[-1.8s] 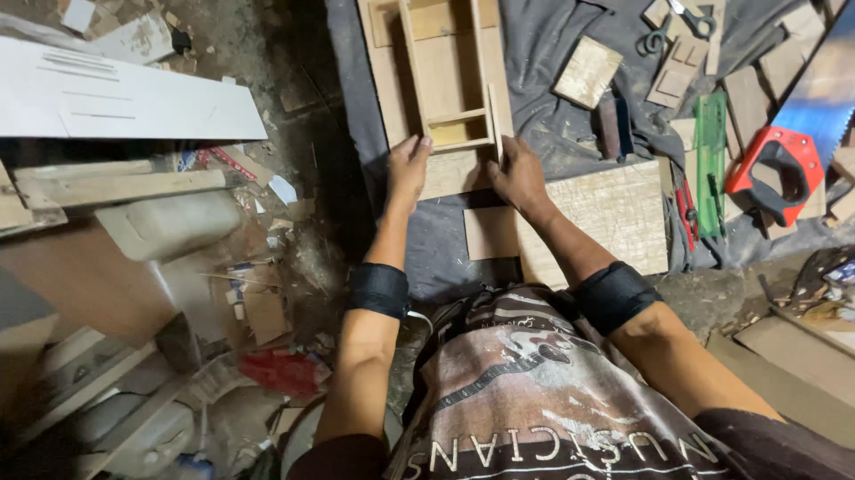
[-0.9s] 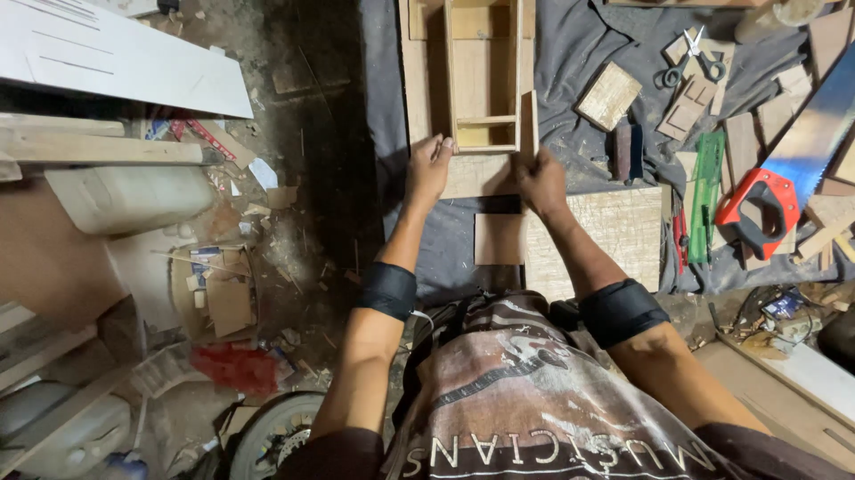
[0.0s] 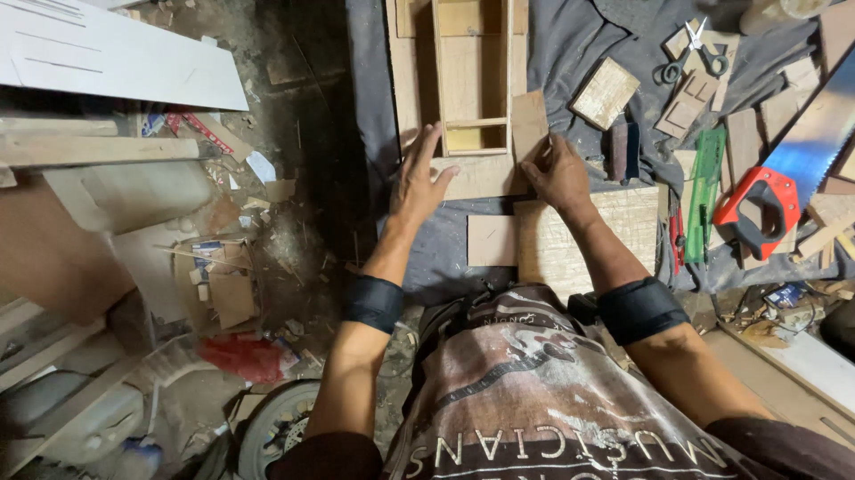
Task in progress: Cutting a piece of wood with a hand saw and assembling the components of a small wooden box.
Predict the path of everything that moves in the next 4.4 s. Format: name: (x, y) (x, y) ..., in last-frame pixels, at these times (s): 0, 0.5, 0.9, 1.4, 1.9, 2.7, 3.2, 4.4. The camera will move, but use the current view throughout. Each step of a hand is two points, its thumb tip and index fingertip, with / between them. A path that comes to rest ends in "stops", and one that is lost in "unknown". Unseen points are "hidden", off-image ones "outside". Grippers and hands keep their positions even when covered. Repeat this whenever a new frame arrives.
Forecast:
rectangular plywood strip: (530, 125) (528, 118) (575, 118) (487, 165) (488, 160) (486, 160) (501, 159) (487, 179)
left hand: (458, 168)/(435, 121) (458, 165)/(459, 146) (426, 147)/(412, 132) (472, 188)/(449, 148) (506, 94)/(498, 101) (517, 108)/(488, 117) (514, 163)/(502, 141) (457, 137)/(448, 124)
right hand: (524, 165)/(544, 147) (521, 152)/(538, 128) (573, 141)/(580, 134) (509, 175)/(511, 160) (517, 161)/(525, 151) (506, 166)/(516, 151) (512, 164)/(514, 148) (529, 184)/(526, 167)

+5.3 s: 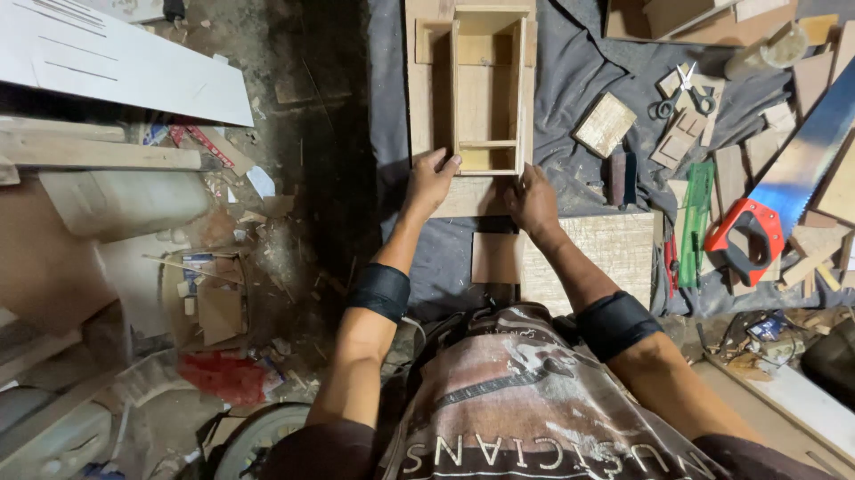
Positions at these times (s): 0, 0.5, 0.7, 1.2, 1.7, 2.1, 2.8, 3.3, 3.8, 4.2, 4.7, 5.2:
rectangular plywood strip: (521, 144) (536, 145) (580, 161) (584, 210) (590, 214) (602, 223) (606, 278) (599, 270) (563, 250) stops
small square plywood piece: (496, 257) (496, 257) (496, 257) (496, 257) (503, 258) (476, 270) (466, 278) (475, 277) stops
left hand: (458, 155)/(451, 165) (443, 155)/(443, 150) (430, 181)/(422, 170) (440, 214)/(437, 207) (490, 288)/(496, 239) (482, 295)/(462, 253) (446, 287)/(443, 271) (434, 184)/(432, 180) (448, 39)/(435, 22) (453, 37)/(442, 13) (452, 41)/(441, 14) (451, 45)/(440, 19)
right hand: (512, 189)/(518, 173) (523, 181)/(529, 174) (565, 193)/(567, 187) (598, 236)/(614, 217) (593, 262)/(604, 237) (594, 260)/(615, 240) (621, 286)/(623, 258) (609, 256)/(620, 222) (556, 66)/(553, 52) (520, 35)/(518, 23) (513, 38)/(519, 21) (510, 38)/(518, 18)

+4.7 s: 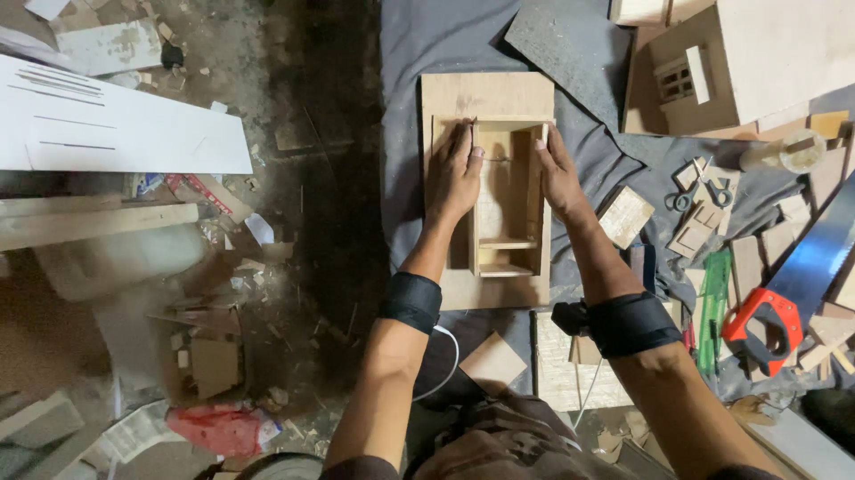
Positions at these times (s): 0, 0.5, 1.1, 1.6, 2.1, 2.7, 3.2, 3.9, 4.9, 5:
left hand: (478, 148)/(467, 120) (475, 146)/(464, 119) (476, 147)/(463, 116) (479, 147)/(465, 115) (478, 148)/(467, 114) (475, 146)/(466, 116) (477, 146)/(466, 116) (472, 148)/(462, 117) (409, 188)/(414, 198) (403, 188)/(410, 200)
right hand: (538, 142)/(543, 120) (536, 141)/(541, 117) (537, 140)/(541, 116) (538, 141)/(543, 118) (547, 140)/(548, 111) (539, 140)/(541, 117) (537, 141)/(539, 117) (535, 139)/(535, 117) (620, 210)/(617, 216) (617, 215)/(613, 224)

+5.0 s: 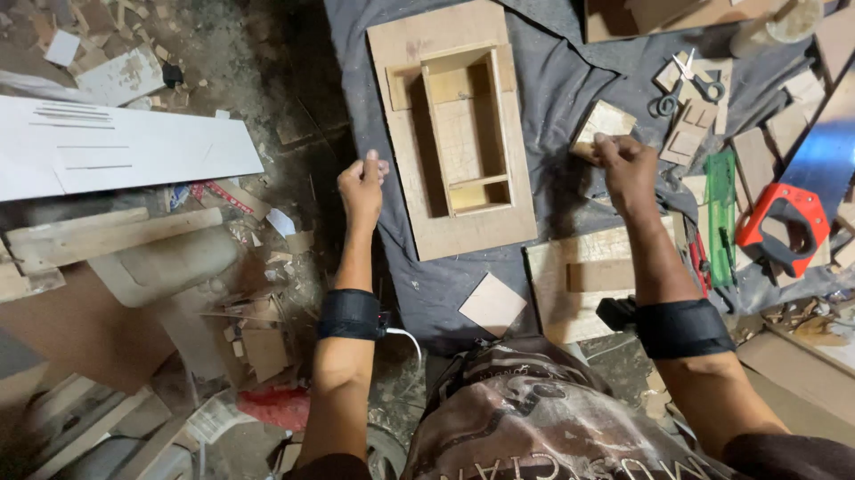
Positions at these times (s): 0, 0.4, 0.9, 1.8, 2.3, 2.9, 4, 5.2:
left hand: (375, 152)/(386, 163) (422, 103)/(411, 81) (425, 91)/(416, 70) (425, 89)/(415, 68) (428, 92)/(413, 64) (432, 92)/(419, 61) stops
right hand: (598, 138)/(597, 149) (520, 90)/(517, 71) (494, 77)/(501, 59) (494, 76)/(499, 57) (491, 71)/(490, 52) (490, 69)/(488, 50) (495, 75)/(485, 43) (492, 75)/(478, 42)

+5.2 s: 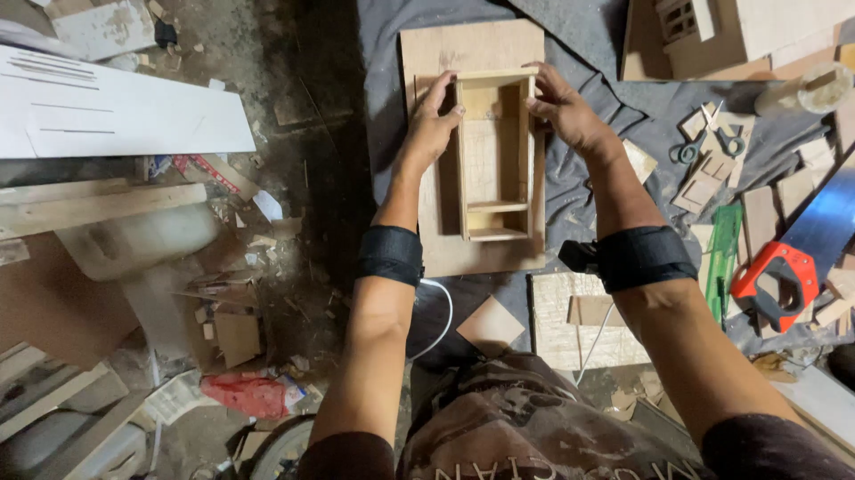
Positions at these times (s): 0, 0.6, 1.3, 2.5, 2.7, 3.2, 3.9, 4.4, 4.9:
rectangular plywood strip: (600, 311) (600, 311) (600, 311) (600, 311) (628, 321) (597, 317) (494, 262) stops
left hand: (463, 107)/(454, 70) (464, 105)/(453, 66) (466, 109)/(459, 68) (410, 161)/(410, 160) (404, 228)/(409, 245) (440, 243)/(435, 234) (457, 218)/(449, 209) stops
right hand: (530, 102)/(520, 66) (528, 99)/(524, 59) (529, 105)/(528, 61) (603, 165)/(605, 168) (602, 285)/(604, 272) (579, 281)/(581, 233) (501, 232)/(488, 187) (529, 232)/(530, 189) (529, 233)/(530, 191)

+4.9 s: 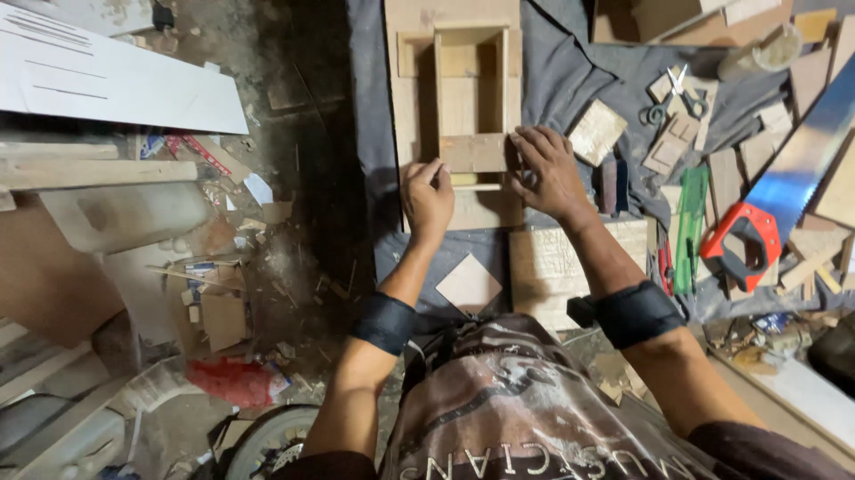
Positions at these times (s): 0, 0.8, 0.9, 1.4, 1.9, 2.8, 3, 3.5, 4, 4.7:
rectangular plywood strip: (477, 153) (475, 54) (475, 54) (476, 51) (474, 52) (476, 51) (475, 51) (490, 62) (569, 110) (591, 112)
left hand: (444, 167)/(439, 161) (442, 75)/(437, 68) (442, 74)/(435, 66) (440, 72)/(436, 64) (442, 67)/(432, 51) (446, 66)/(434, 50) (446, 66)/(434, 49) (430, 66)/(421, 55) (434, 56)/(428, 36) (439, 61)/(431, 39)
right hand: (514, 180)/(515, 135) (516, 87)/(521, 30) (516, 86)/(523, 26) (515, 80)/(522, 23) (515, 81)/(523, 22) (514, 79)/(523, 21) (513, 80)/(524, 22) (532, 93)/(541, 38) (576, 112)/(595, 68) (527, 61)/(537, 32)

